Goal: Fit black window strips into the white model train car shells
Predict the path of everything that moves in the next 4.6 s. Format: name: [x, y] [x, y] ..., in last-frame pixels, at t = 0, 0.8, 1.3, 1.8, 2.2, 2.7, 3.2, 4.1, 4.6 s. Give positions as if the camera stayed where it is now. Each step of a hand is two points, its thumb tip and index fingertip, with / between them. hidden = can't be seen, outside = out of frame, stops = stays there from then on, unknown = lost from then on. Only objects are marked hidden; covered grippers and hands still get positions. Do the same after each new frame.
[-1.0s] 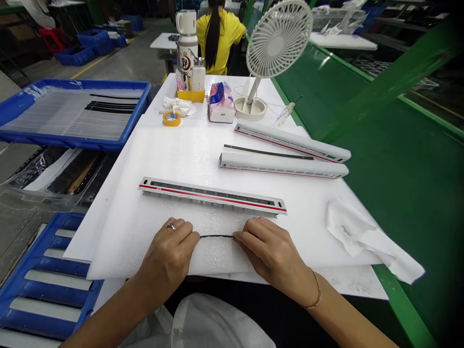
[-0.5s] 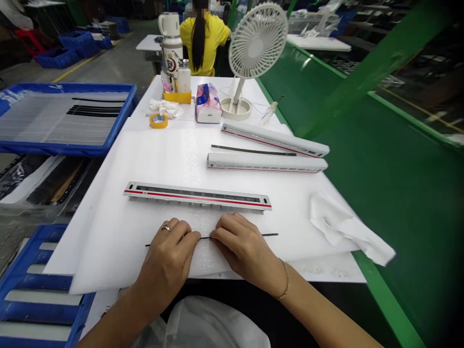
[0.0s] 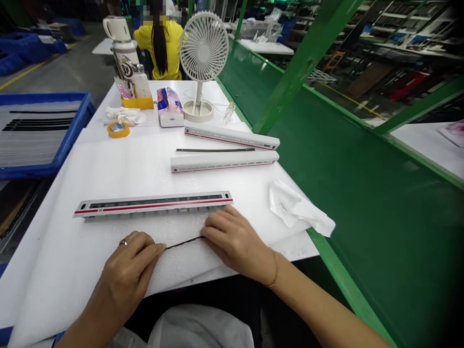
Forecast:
black window strip: [185, 243] [180, 258] [113, 327] outside outside outside outside outside outside
left hand: [157, 251]/[167, 246] [170, 268]/[172, 274] unknown
right hand: [206, 231]/[204, 239] [196, 256]/[190, 244] [126, 297]/[122, 288] unknown

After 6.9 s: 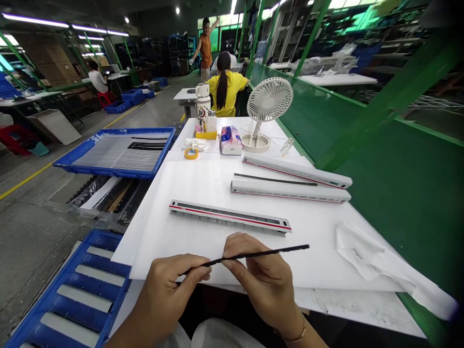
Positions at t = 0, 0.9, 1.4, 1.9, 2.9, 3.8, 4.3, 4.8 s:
black window strip: [228, 258] [265, 260] [286, 252] [286, 248] [259, 272] [227, 295] [236, 288] [226, 248]
left hand: [207, 269]/[217, 271] [210, 265]/[220, 269] [208, 267]/[219, 263] [202, 259]/[209, 261] [211, 261]/[217, 262] [216, 263]/[217, 277] [223, 275]/[225, 269] [208, 239]/[214, 240]
right hand: [226, 261]/[226, 259] [220, 264]/[216, 262] [220, 264]/[217, 260] [235, 254]/[237, 248] [252, 276]/[247, 272] [230, 303]/[220, 305] [246, 294]/[236, 284] [251, 262]/[230, 247]

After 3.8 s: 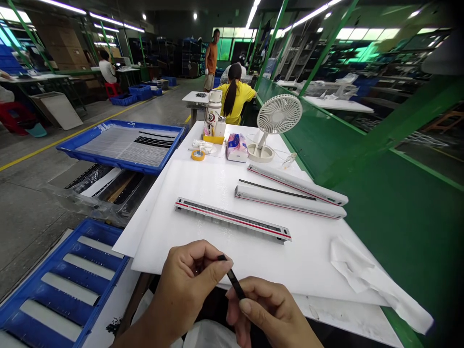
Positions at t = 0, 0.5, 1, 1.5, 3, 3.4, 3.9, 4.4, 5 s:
black window strip: [238, 289] [247, 283] [235, 246] [235, 206] [219, 195] [288, 206] [321, 258] [301, 244] [292, 248]
white model train car shell with red stripe: [232, 219] [232, 219] [232, 219] [232, 219] [220, 212] [232, 215] [231, 215] [229, 222] [222, 217]
left hand: [231, 258]/[229, 272] [236, 269]/[237, 265] [219, 236]/[224, 238] [176, 202]/[176, 196] [179, 206]/[188, 198] [193, 211]/[203, 205] [271, 229]/[267, 231] [276, 232]/[269, 242] [276, 243]/[264, 233]
right hand: [238, 297]/[227, 299] [255, 290]/[245, 280] [258, 262]/[239, 245] [225, 206]/[211, 202] [231, 200]/[220, 194] [289, 214]/[282, 204] [298, 224]/[290, 222] [291, 242]/[284, 234] [278, 245]/[275, 237]

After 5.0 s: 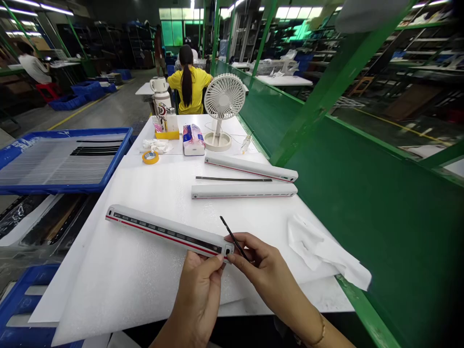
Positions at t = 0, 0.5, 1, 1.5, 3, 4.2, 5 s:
black window strip: [243, 251] [240, 258] [232, 243] [250, 283] [129, 227] [128, 234] [146, 249]
white model train car shell with red stripe: [168, 233] [166, 231] [164, 236] [171, 234] [152, 234] [142, 236] [160, 251]
black ladder-like window frame strip: [167, 232] [167, 229] [169, 232] [159, 234] [159, 177] stops
left hand: [225, 251]/[213, 242] [222, 252]/[210, 239] [217, 251]/[210, 241] [206, 242]/[201, 235] [108, 232]/[115, 226] [107, 226]/[116, 228] [100, 242]/[106, 239]
right hand: [229, 252]/[226, 241] [224, 247]/[218, 251] [221, 250]/[225, 257] [205, 257]/[207, 260] [134, 229]/[118, 220] [117, 240]/[115, 231] [133, 245]/[125, 238]

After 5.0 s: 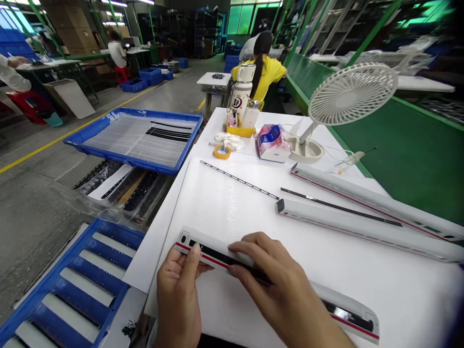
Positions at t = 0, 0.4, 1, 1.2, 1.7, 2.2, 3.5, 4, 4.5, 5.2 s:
black window strip: [265, 278] [254, 265] [216, 256] [214, 254] [217, 259] [229, 262] [252, 276] [263, 282] [257, 280] [263, 287]
white model train car shell with red stripe: [268, 280] [257, 271] [253, 271] [253, 270] [255, 274] [258, 271] [259, 275] [260, 277] [259, 277] [260, 283]
left hand: [202, 243]/[200, 238] [200, 241]/[198, 231] [197, 239]/[201, 240] [196, 239]/[196, 232] [210, 245]/[203, 234] [222, 253]/[209, 233] [247, 263]/[233, 252] [255, 269]/[241, 262] [276, 283]/[264, 278] [280, 283]/[264, 277]
right hand: [238, 261]/[229, 249] [231, 253]/[224, 249] [223, 255]/[217, 249] [223, 254]/[217, 250] [225, 256]/[218, 249] [236, 261]/[227, 252] [262, 276]/[248, 268] [277, 289]/[260, 278] [279, 290]/[262, 276] [295, 305]/[272, 279]

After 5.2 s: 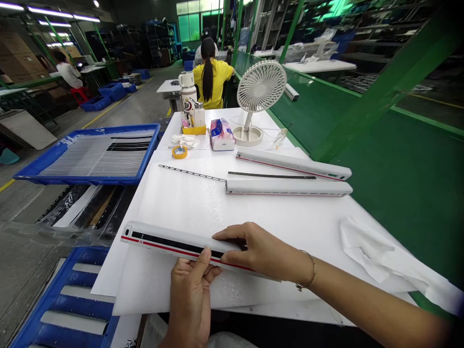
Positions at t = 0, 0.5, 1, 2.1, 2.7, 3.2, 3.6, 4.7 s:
black window strip: [203, 251] [204, 253] [198, 249] [195, 248] [196, 250] [197, 252] [196, 249] [186, 244]
white model train car shell with red stripe: [201, 249] [201, 249] [198, 246] [198, 248] [197, 250] [196, 251] [196, 249] [186, 243]
left hand: [212, 244]/[207, 244] [206, 243]/[199, 246] [202, 241]/[197, 243] [199, 244]/[192, 259] [201, 246]/[197, 255] [201, 248]/[196, 254] [201, 246]/[196, 253] [243, 258]/[241, 260]
right hand: [224, 256]/[212, 244] [229, 258]/[219, 247] [232, 262]/[218, 248] [253, 264]/[238, 246] [258, 267]/[241, 249] [262, 266]/[242, 247] [260, 263]/[244, 248] [250, 264]/[238, 249]

